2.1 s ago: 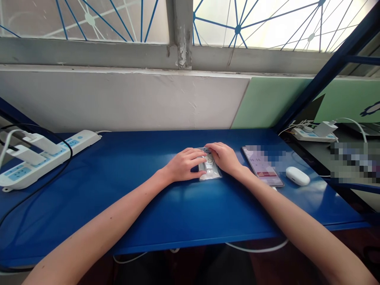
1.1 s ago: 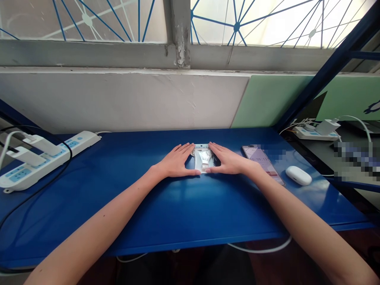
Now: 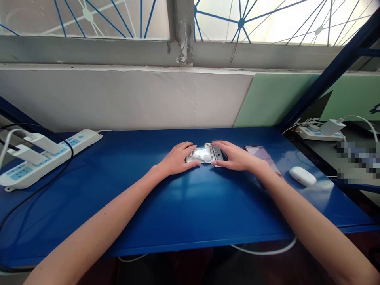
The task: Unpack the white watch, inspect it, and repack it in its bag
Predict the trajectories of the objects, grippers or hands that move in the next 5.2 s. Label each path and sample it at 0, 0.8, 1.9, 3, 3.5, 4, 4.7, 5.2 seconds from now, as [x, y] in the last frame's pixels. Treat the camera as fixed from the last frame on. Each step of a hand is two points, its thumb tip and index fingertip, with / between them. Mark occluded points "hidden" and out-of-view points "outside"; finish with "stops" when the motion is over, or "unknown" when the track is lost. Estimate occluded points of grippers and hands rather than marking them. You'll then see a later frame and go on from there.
left hand: [201, 165]/[197, 147] [197, 163]/[195, 145] [198, 165]/[195, 147] [197, 167]/[193, 159] [202, 168]/[201, 151] [197, 156]/[203, 148] [202, 161]/[206, 146] [203, 166]/[203, 149]
right hand: [213, 165]/[209, 146] [213, 167]/[210, 145] [213, 171]/[210, 145] [213, 167]/[210, 147] [210, 159]/[208, 151] [213, 158]/[205, 147] [218, 143]/[215, 144] [212, 156]/[208, 144]

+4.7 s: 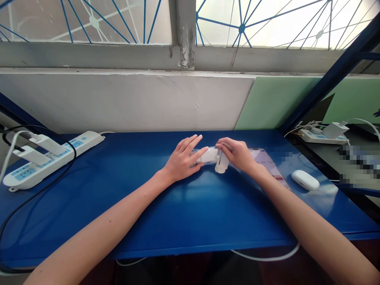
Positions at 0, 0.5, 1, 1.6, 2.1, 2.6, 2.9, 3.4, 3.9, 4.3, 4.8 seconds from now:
right hand: [219, 146]/[216, 147] [213, 158]/[209, 147] [210, 168]/[208, 148] [211, 161]/[210, 148] [214, 160]/[211, 149] [215, 159]/[211, 150] [215, 159]/[211, 150] [215, 159]/[211, 151] [217, 157]/[210, 151] [216, 156]/[213, 154] [216, 159]/[214, 158]

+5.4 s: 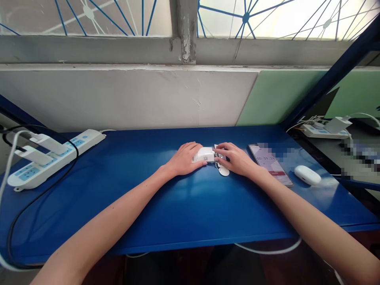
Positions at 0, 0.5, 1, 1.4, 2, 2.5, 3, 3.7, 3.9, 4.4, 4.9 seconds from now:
white wristwatch: hidden hidden hidden [217, 155] [220, 155] [220, 155] [222, 154] [227, 152] [227, 150] [225, 145] [241, 142]
right hand: [217, 158]/[213, 151] [217, 160]/[213, 159] [217, 158]/[213, 157] [222, 156]/[216, 154] [230, 155]/[224, 154] [221, 161]/[215, 153] [225, 160]/[217, 152] [226, 157]/[221, 149] [225, 156]/[220, 148] [227, 150]/[222, 141] [232, 143]/[236, 145]

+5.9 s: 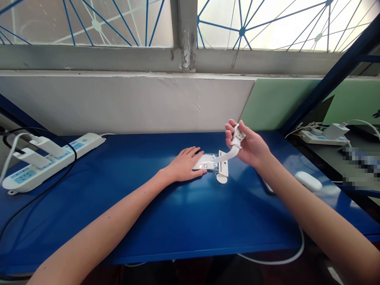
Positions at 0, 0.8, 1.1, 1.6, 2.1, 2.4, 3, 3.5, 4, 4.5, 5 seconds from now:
white wristwatch: [237, 138] [218, 142] [218, 143] [213, 145] stops
left hand: [206, 171]/[204, 153] [216, 160]/[215, 165] [218, 153]/[228, 161] [213, 156]/[223, 161] [215, 159]/[226, 167] [217, 161]/[227, 171] [214, 161]/[223, 168] stops
right hand: [239, 122]/[228, 124] [220, 133]/[209, 130] [221, 130]/[209, 126] [217, 135]/[204, 136] [214, 138]/[205, 136] [215, 138]/[204, 137] [216, 137]/[206, 136] [219, 135]/[208, 133] [225, 130]/[207, 136] stops

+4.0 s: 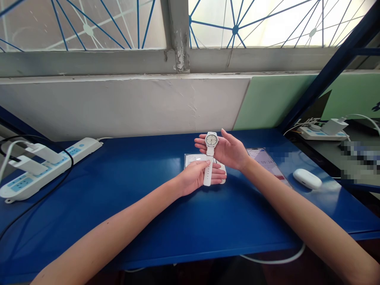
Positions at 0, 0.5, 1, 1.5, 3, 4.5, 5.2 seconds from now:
white wristwatch: [211, 145] [212, 146] [211, 145] [211, 145] [213, 146] [214, 146] [220, 142]
left hand: [211, 163]/[221, 168] [212, 164]/[222, 169] [212, 163]/[222, 168] [212, 162]/[221, 167] [219, 167]/[225, 168] [219, 169]/[224, 169] [194, 145]/[219, 158]
right hand: [220, 130]/[202, 137] [221, 130]/[203, 138] [221, 129]/[203, 137] [217, 137]/[201, 134] [213, 137]/[202, 137] [219, 136]/[202, 134] [224, 126]/[223, 131]

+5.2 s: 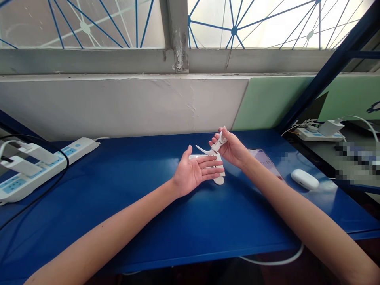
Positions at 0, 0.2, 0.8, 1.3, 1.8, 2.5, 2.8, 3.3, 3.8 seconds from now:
white wristwatch: [219, 142] [220, 142] [210, 154] [214, 158] [212, 154] [208, 152] [211, 156] [215, 155] [220, 158]
left hand: [192, 145]/[218, 159] [206, 153]/[216, 156] [219, 164]/[221, 168] [219, 168]/[225, 173] [217, 163]/[219, 168] [197, 157]/[204, 149] [200, 160]/[207, 152] [206, 173]/[204, 155] [204, 168]/[204, 155]
right hand: [222, 127]/[222, 132] [223, 126]/[217, 131] [210, 139]/[199, 142] [223, 127]/[197, 137] [224, 127]/[201, 134] [215, 153]/[211, 148] [214, 156]/[212, 154] [224, 153]/[222, 154] [229, 156]/[226, 157]

